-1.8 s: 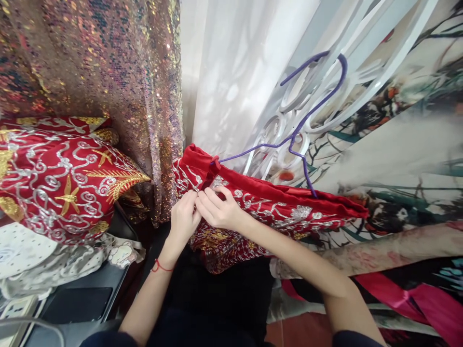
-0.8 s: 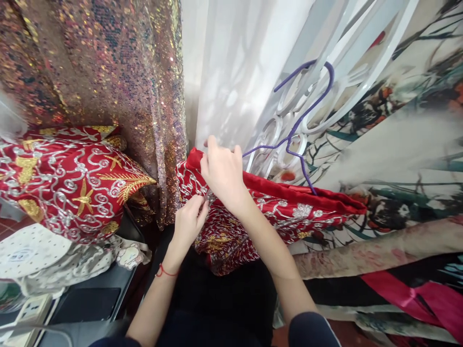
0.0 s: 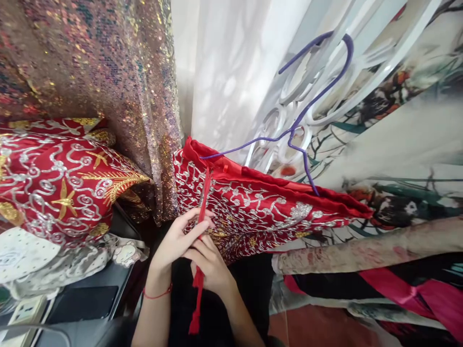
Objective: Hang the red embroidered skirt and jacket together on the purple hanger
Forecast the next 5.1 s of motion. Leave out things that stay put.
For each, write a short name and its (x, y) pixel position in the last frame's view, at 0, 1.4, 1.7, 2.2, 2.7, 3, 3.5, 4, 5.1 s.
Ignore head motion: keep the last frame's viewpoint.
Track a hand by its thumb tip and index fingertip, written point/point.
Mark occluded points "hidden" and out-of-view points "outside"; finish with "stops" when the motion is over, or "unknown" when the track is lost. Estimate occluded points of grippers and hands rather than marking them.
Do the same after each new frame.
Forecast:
red embroidered skirt: (250, 212) (251, 210) (250, 209) (250, 211) (254, 213) (252, 212) (238, 222) (243, 215) (240, 219)
left hand: (205, 220)/(210, 213) (198, 189)/(203, 186) (197, 193)/(194, 194) (176, 215)/(182, 217) (183, 210)/(186, 214) (193, 208)/(194, 214) (189, 176)/(186, 174) (180, 177)/(186, 177) (201, 162)/(196, 163)
right hand: (192, 262)/(175, 260) (218, 235)/(210, 236) (202, 247)/(191, 251) (199, 223)/(197, 204) (212, 218)/(205, 209) (202, 222)/(214, 193) (228, 202)/(227, 210) (253, 181)/(246, 190) (237, 173)/(228, 172)

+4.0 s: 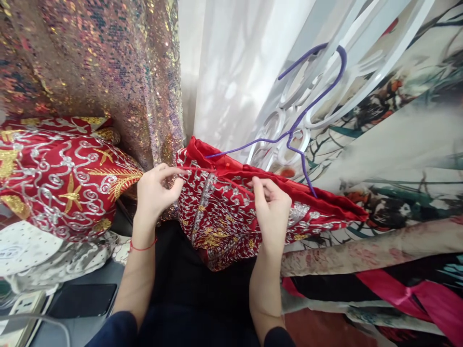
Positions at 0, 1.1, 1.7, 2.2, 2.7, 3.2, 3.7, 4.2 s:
red embroidered skirt: (242, 216) (239, 220) (242, 216) (237, 217) (252, 210) stops
left hand: (182, 176)/(187, 176) (203, 161)/(198, 162) (187, 153)/(187, 153) (195, 179)/(183, 162) (86, 268)/(95, 260) (78, 327)/(77, 338) stops
right hand: (253, 181)/(246, 190) (237, 173)/(229, 172) (255, 179)/(249, 178) (245, 184)/(242, 178) (192, 216)/(192, 208) (95, 314)/(102, 300) (103, 313)/(116, 290) (100, 317)/(114, 292)

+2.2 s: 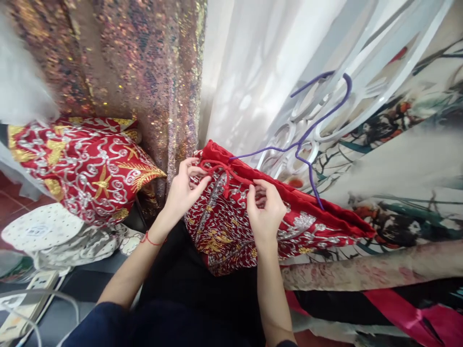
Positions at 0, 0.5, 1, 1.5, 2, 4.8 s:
red embroidered skirt: (242, 222) (258, 216) stops
red and gold embroidered jacket: (87, 172) (87, 172) (87, 172) (87, 172) (87, 172) (187, 187)
left hand: (207, 178)/(198, 162) (105, 249)/(111, 243) (85, 309)/(82, 319) stops
right hand: (254, 187)/(252, 181) (202, 211)/(203, 204) (101, 299)/(108, 286) (107, 300)/(120, 279) (104, 302)/(119, 281) (194, 130)/(192, 126)

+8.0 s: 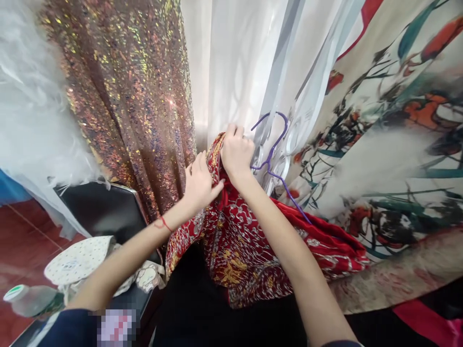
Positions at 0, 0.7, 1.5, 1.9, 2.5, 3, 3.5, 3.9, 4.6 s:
red embroidered skirt: (253, 246) (253, 246) (253, 246) (253, 246) (257, 235) (250, 237) stops
red and gold embroidered jacket: (199, 214) (176, 176) (199, 228) (200, 223) (185, 217) (202, 208) (199, 203) (196, 209) (186, 201)
left hand: (221, 178)/(205, 152) (149, 138)/(156, 142) (214, 183)/(204, 150) (228, 157)/(233, 155) (201, 136)/(199, 137) (212, 133)/(209, 137) (196, 140)/(195, 139) (192, 140)/(193, 141) (172, 138)/(172, 140)
right hand: (228, 138)/(228, 129) (238, 151)/(233, 143) (223, 147)/(222, 139) (231, 148)/(229, 138) (217, 183)/(223, 186) (226, 147)/(225, 144) (231, 116)/(227, 110) (215, 166)/(217, 159) unknown

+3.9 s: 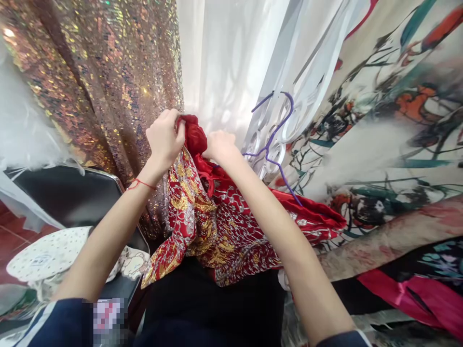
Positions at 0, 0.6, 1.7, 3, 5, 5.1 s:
red and gold embroidered jacket: (187, 198) (176, 189) (196, 213) (197, 182) (240, 175) (242, 175)
left hand: (182, 121)/(183, 123) (159, 117)/(159, 119) (232, 161)/(227, 172) (160, 201)/(160, 195) (205, 176)/(192, 167) (202, 186)/(189, 182)

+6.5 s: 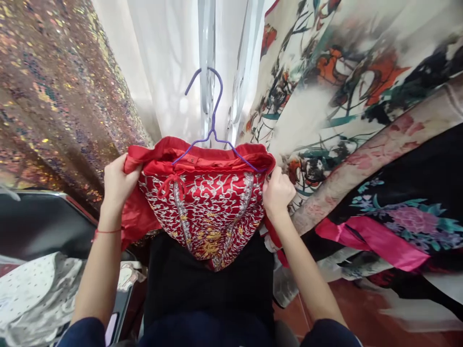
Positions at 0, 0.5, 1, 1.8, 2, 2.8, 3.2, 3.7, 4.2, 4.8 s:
red and gold embroidered jacket: (210, 159) (174, 186) (167, 184) (171, 181) (172, 179) (228, 194) (226, 189) (217, 191) (216, 196) (221, 207)
purple hanger: (213, 132) (213, 132) (212, 125) (215, 118) (211, 128) (207, 132) stops
left hand: (143, 163)/(133, 172) (185, 210)/(177, 210) (238, 158)/(237, 156) (239, 145)/(237, 136) (231, 160)/(235, 147) (238, 211)/(239, 214) (229, 206)/(233, 207) (213, 207)/(212, 211) (210, 205)/(210, 212) (213, 211)/(213, 217)
right hand: (272, 173)/(270, 171) (270, 181)/(273, 178) (273, 187)/(273, 185) (288, 214)/(286, 212) (262, 217)/(266, 223) (251, 154)/(248, 159) (255, 157)/(262, 155) (286, 195)/(287, 205) (284, 221)/(290, 228) (297, 215)/(301, 223)

